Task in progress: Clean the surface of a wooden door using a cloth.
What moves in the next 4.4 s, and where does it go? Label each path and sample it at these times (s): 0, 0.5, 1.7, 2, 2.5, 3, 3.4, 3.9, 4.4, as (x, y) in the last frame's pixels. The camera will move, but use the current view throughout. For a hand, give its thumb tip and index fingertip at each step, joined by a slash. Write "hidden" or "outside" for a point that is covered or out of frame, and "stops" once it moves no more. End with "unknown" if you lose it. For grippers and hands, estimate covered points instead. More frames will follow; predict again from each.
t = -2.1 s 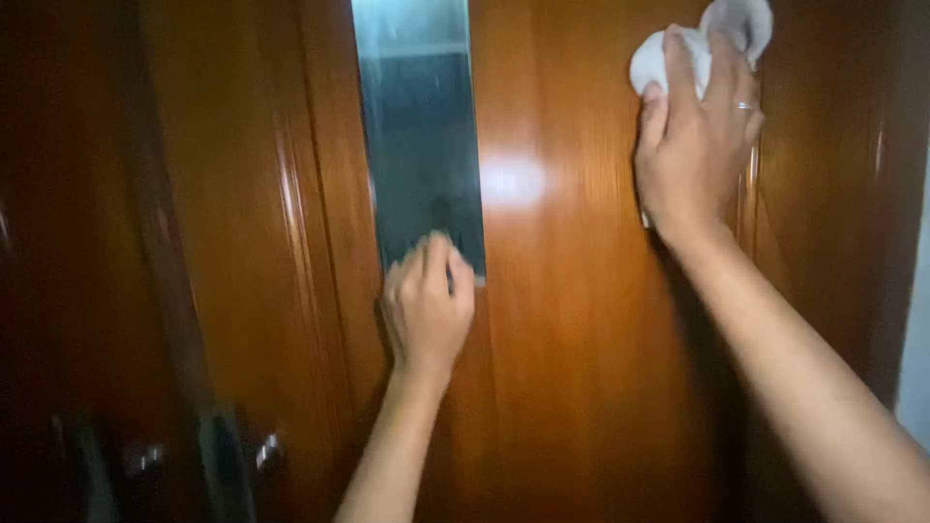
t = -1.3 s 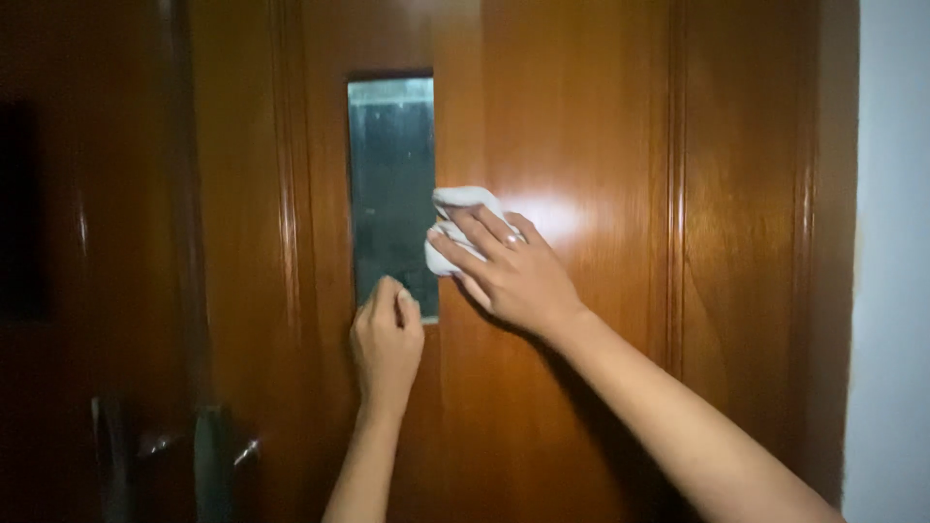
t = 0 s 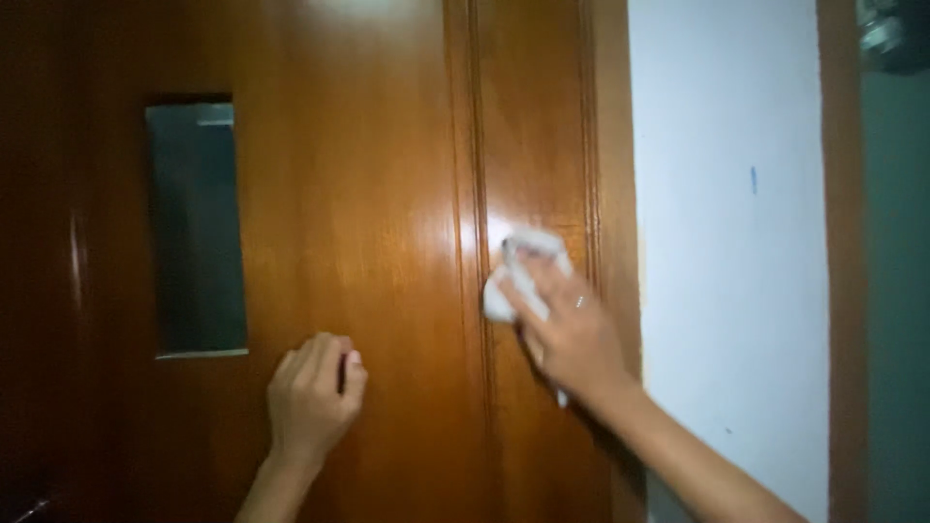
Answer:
white cleaning cloth: (527, 278) (488, 349) (483, 358) (426, 389) (433, 96) (358, 437) (325, 178) (335, 275) (383, 385)
left hand: (348, 350)/(343, 353) (369, 340)/(362, 340) (336, 348)/(329, 353) (321, 361)/(317, 366) (284, 414)/(278, 411) (285, 361)/(277, 358) (260, 404)/(254, 408) (277, 412)/(266, 413) (300, 491)/(294, 496)
right hand: (526, 316)/(499, 278) (494, 387)/(467, 356) (494, 383)/(469, 346) (444, 420)/(410, 399) (410, 135)/(412, 83) (393, 460)/(350, 453) (328, 216)/(314, 159) (350, 305)/(298, 283) (382, 423)/(357, 393)

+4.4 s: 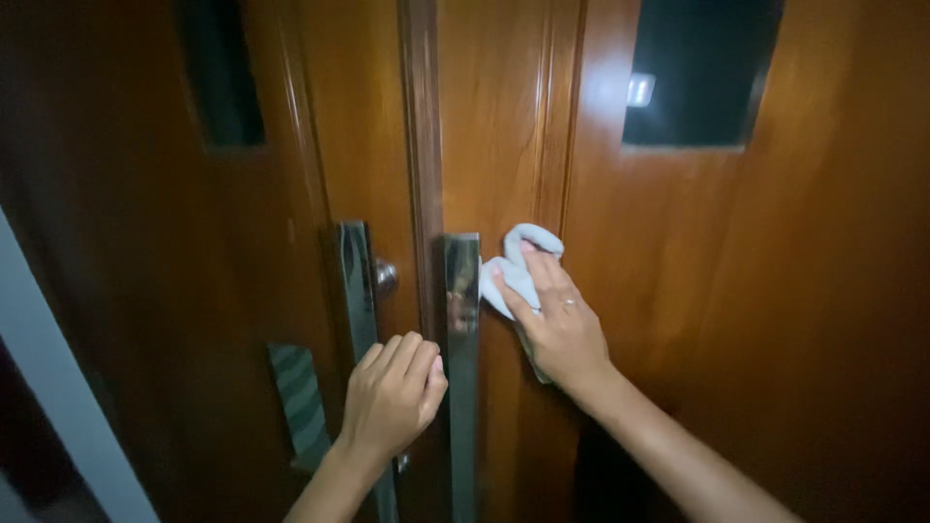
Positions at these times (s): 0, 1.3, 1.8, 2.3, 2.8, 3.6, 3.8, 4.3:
white cleaning cloth: (520, 272) (508, 351) (555, 517) (561, 469) (682, 385) (635, 321) (627, 234) (493, 352)
left hand: (435, 359)/(429, 363) (463, 422)/(458, 426) (497, 472)/(492, 470) (502, 463)/(496, 464) (482, 414)/(476, 416) (436, 327)/(427, 329) (416, 297)/(407, 298) (405, 293)/(396, 293)
right hand: (515, 310)/(492, 277) (523, 389)/(511, 370) outside (584, 500)/(564, 486) (692, 409)/(659, 384) (624, 351)/(614, 329) (595, 266)/(603, 241) (500, 399)/(470, 376)

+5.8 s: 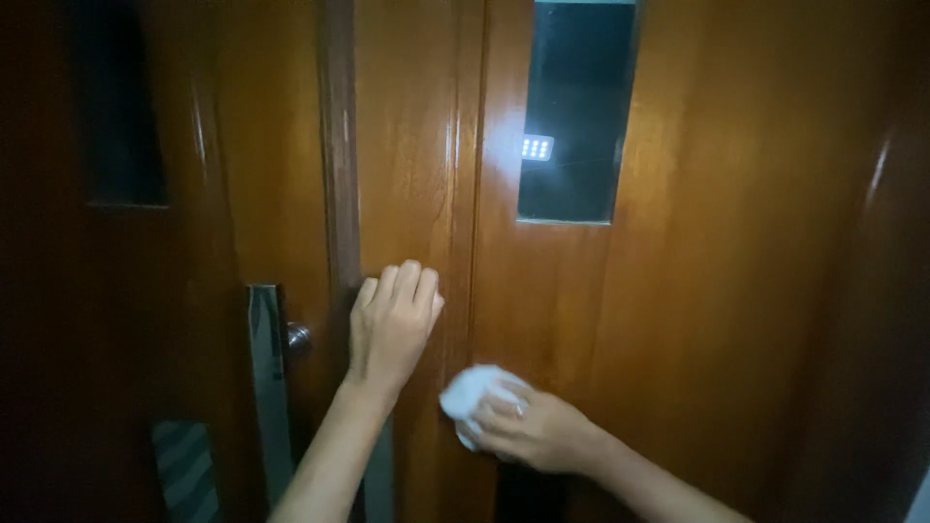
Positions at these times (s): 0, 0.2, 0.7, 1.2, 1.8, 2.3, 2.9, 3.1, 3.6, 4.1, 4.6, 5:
white cleaning cloth: (478, 401) (571, 346) (650, 266) (652, 290) (595, 494) (733, 425) (738, 253) (751, 145) outside (714, 163) (657, 387) (654, 148)
left hand: (433, 288)/(426, 291) (428, 288)/(421, 291) (435, 318)/(426, 322) (532, 355)/(527, 352) (553, 363)/(544, 364) (635, 299)/(626, 300) (609, 218)/(603, 222) (598, 213)/(593, 219) (595, 213)/(588, 219) (604, 211)/(596, 213) (586, 225)/(578, 227) (523, 206)/(515, 210)
right hand: (496, 433)/(471, 408) (589, 376)/(562, 366) (640, 291)/(658, 255) (656, 322)/(629, 300) (608, 522)/(593, 514) (730, 468)/(697, 428) (690, 279)/(719, 230) (713, 172)/(764, 107) (738, 10)/outside (683, 194)/(706, 152) (653, 416)/(645, 383) (624, 188)/(638, 133)

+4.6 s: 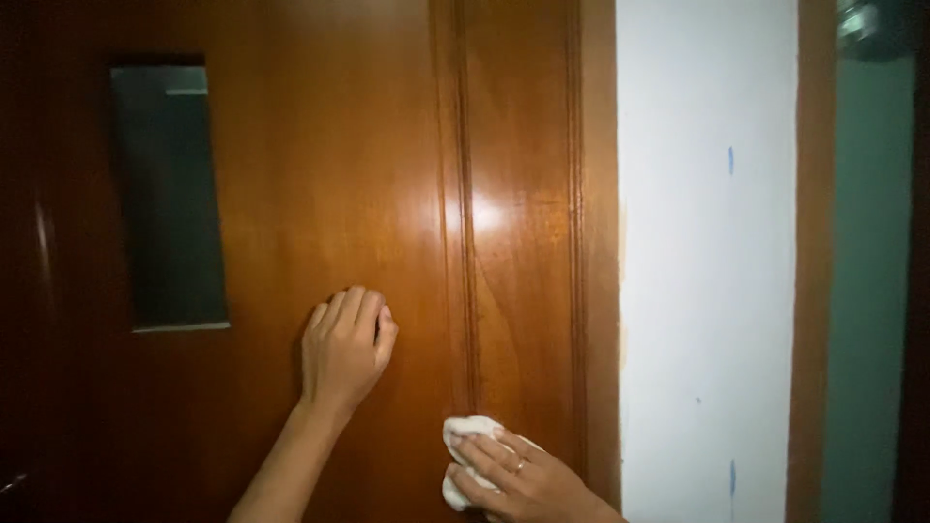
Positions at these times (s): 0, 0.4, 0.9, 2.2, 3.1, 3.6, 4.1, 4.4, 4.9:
white cleaning cloth: (475, 458) (425, 238) (385, 27) (313, 224) (284, 281) (323, 369) outside (354, 469) outside
left hand: (383, 309)/(375, 312) (324, 297)/(316, 301) (309, 287)/(302, 291) (223, 311)/(210, 313) (243, 398)/(236, 398) (252, 472)/(246, 474) outside outside outside
right hand: (477, 488)/(459, 457) (407, 274)/(407, 227) (359, 45)/(373, 7) (307, 261)/(292, 223) (264, 300)/(224, 290) (279, 404)/(262, 365) outside (362, 504)/(330, 494) outside

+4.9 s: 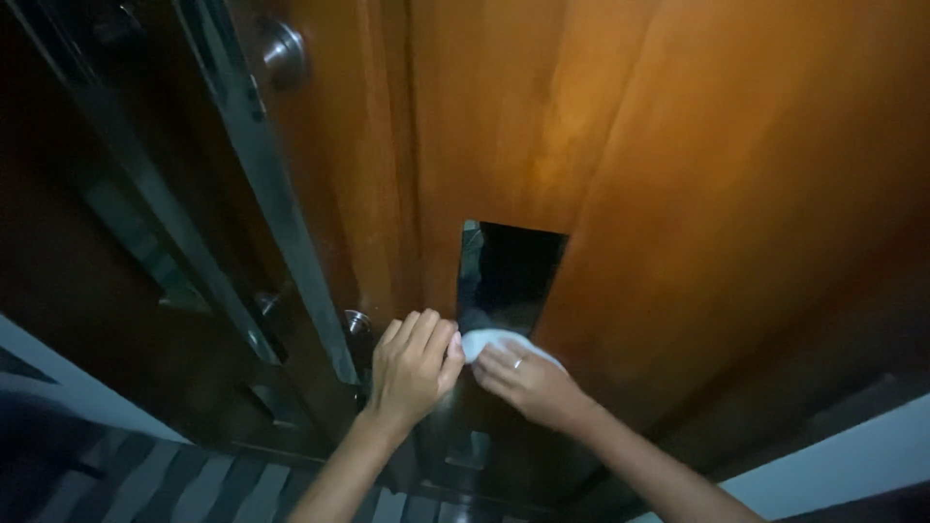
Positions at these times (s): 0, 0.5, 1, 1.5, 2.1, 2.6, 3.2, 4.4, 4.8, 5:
white cleaning cloth: (500, 353) (571, 240) (504, 379) (623, 209) (575, 364) (606, 169) (515, 174) (494, 405) (464, 268) (475, 170)
left hand: (456, 336)/(449, 336) (440, 331)/(435, 335) (444, 349)/(438, 348) (487, 333)/(482, 332) (488, 369)/(479, 365) (450, 353)/(445, 353) (449, 339)/(442, 333) (430, 380)/(423, 380) (409, 344)/(400, 343) (405, 325)/(394, 328)
right hand: (497, 378)/(475, 365) (571, 269)/(548, 253) (506, 398)/(493, 385) (639, 236)/(602, 218) (579, 392)/(552, 374) (599, 202)/(583, 160) (514, 201)/(480, 167) (500, 440)/(484, 437) (478, 302)/(463, 294) (489, 206)/(462, 191)

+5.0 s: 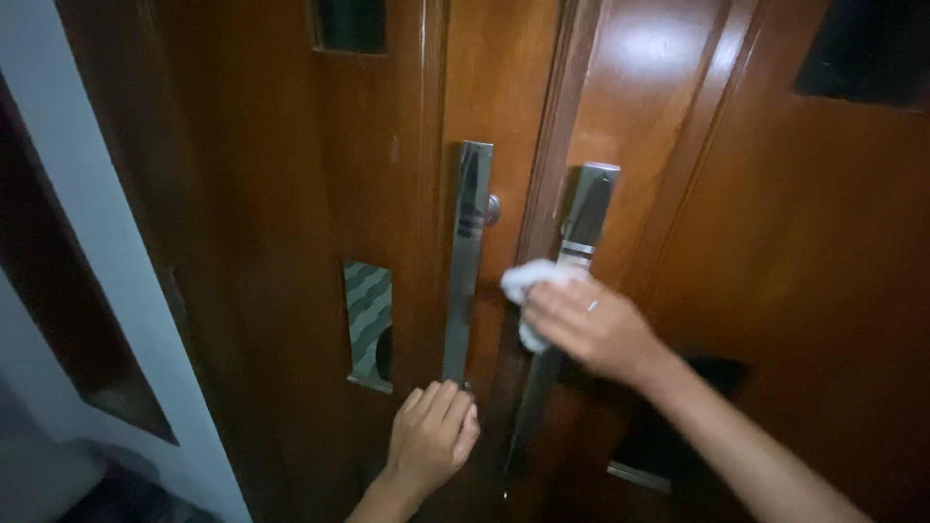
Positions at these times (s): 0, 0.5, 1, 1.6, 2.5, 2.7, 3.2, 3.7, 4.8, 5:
white cleaning cloth: (542, 295) (623, 201) (587, 401) (557, 479) (671, 144) (627, 135) (648, 341) (651, 502) (567, 372) (541, 450)
left hand: (472, 409)/(464, 411) (504, 407)/(497, 408) (524, 432)/(518, 431) (514, 440)/(509, 438) (513, 395)/(508, 402) (520, 398)/(512, 405) (544, 419)/(537, 417) (522, 454)/(518, 449) (469, 427)/(465, 426) (449, 436)/(447, 430)
right hand: (551, 323)/(531, 310) (608, 241)/(593, 189) (578, 432)/(576, 391) outside/(532, 497) (673, 173)/(660, 154) (646, 162)/(624, 133) (617, 345)/(615, 313) (632, 506)/(622, 473) (564, 396)/(549, 374) (548, 472)/(530, 457)

